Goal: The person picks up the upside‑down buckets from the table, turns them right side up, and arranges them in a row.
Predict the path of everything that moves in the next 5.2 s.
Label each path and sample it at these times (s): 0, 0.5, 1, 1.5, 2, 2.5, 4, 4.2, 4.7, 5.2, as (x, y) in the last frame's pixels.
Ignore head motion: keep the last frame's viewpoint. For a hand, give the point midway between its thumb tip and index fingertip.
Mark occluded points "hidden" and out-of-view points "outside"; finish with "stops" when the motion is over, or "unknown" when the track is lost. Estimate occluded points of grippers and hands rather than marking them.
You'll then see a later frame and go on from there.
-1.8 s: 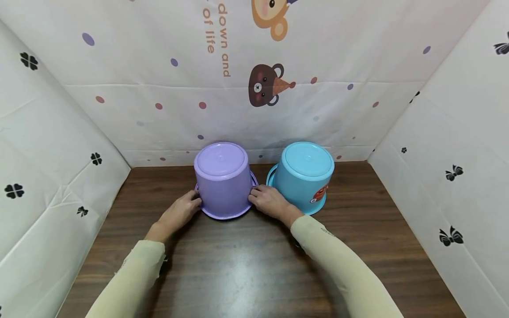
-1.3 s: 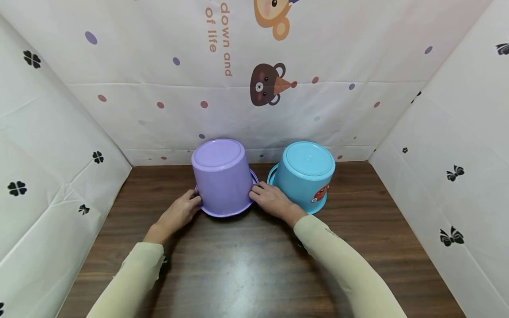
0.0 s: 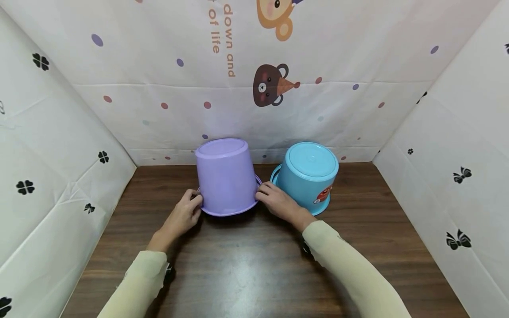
purple plastic bucket: (226, 178) (228, 176) (229, 174) (230, 170) (229, 167) (231, 168) (231, 177) (231, 178) (231, 182) (231, 183)
left hand: (198, 208) (197, 206) (195, 204) (197, 199) (196, 195) (197, 191) (199, 179) (199, 177) (199, 175) (199, 170)
right hand: (260, 199) (261, 198) (261, 199) (262, 197) (261, 198) (264, 196) (267, 185) (267, 184) (267, 182) (267, 178)

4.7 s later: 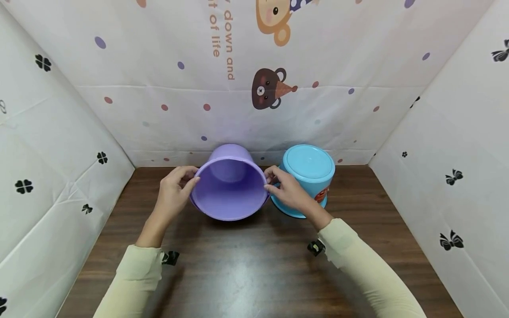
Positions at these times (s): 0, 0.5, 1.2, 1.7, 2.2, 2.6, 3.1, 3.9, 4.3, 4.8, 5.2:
left hand: (198, 175) (198, 170) (197, 165) (196, 161) (196, 158) (196, 157) (197, 158) (197, 158) (197, 159) (192, 158) (191, 164)
right hand: (265, 183) (265, 179) (263, 173) (262, 167) (260, 160) (259, 156) (258, 155) (256, 153) (257, 154) (257, 154) (260, 161)

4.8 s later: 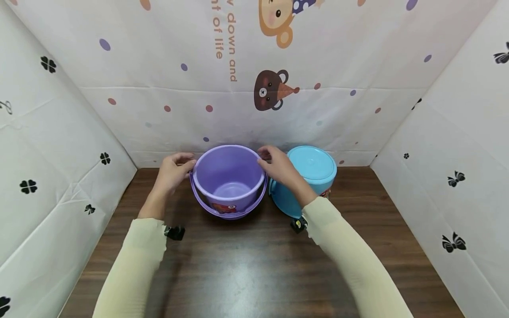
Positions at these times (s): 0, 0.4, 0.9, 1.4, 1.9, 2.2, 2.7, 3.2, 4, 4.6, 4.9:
left hand: (194, 158) (193, 164) (194, 175) (195, 176) (197, 173) (196, 170) (197, 167) (198, 166) (194, 162) (220, 168) (233, 175)
right hand: (259, 155) (262, 162) (264, 172) (263, 174) (262, 170) (261, 169) (261, 166) (261, 165) (265, 166) (294, 173) (310, 180)

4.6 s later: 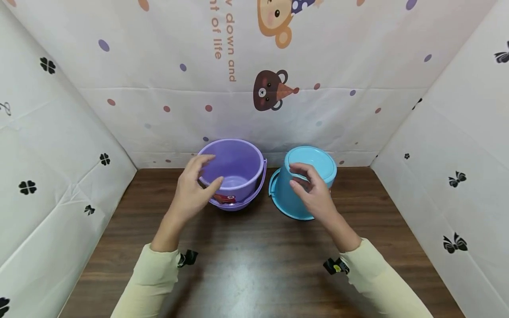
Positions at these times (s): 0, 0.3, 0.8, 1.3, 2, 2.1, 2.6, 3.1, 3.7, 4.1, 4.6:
left hand: (219, 169) (232, 176) (254, 194) (276, 211) (282, 215) (284, 215) (283, 216) (279, 213) (278, 209) (281, 209) (283, 210)
right hand: (293, 174) (310, 180) (336, 197) (347, 204) (339, 208) (338, 208) (334, 208) (333, 206) (330, 203) stops

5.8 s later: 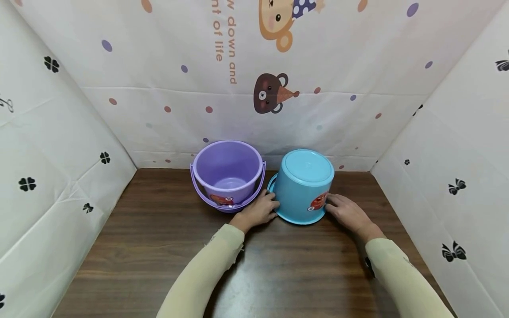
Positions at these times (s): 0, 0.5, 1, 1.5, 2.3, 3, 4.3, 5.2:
light blue plastic bucket: (303, 186) (303, 184) (304, 183) (306, 181) (308, 178) (310, 177) (315, 171) (315, 180)
left hand: (278, 214) (277, 210) (277, 207) (277, 207) (278, 204) (282, 203) (287, 194) (289, 185)
right hand: (330, 209) (328, 204) (335, 208) (338, 208) (341, 207) (346, 204) (358, 198) (357, 190)

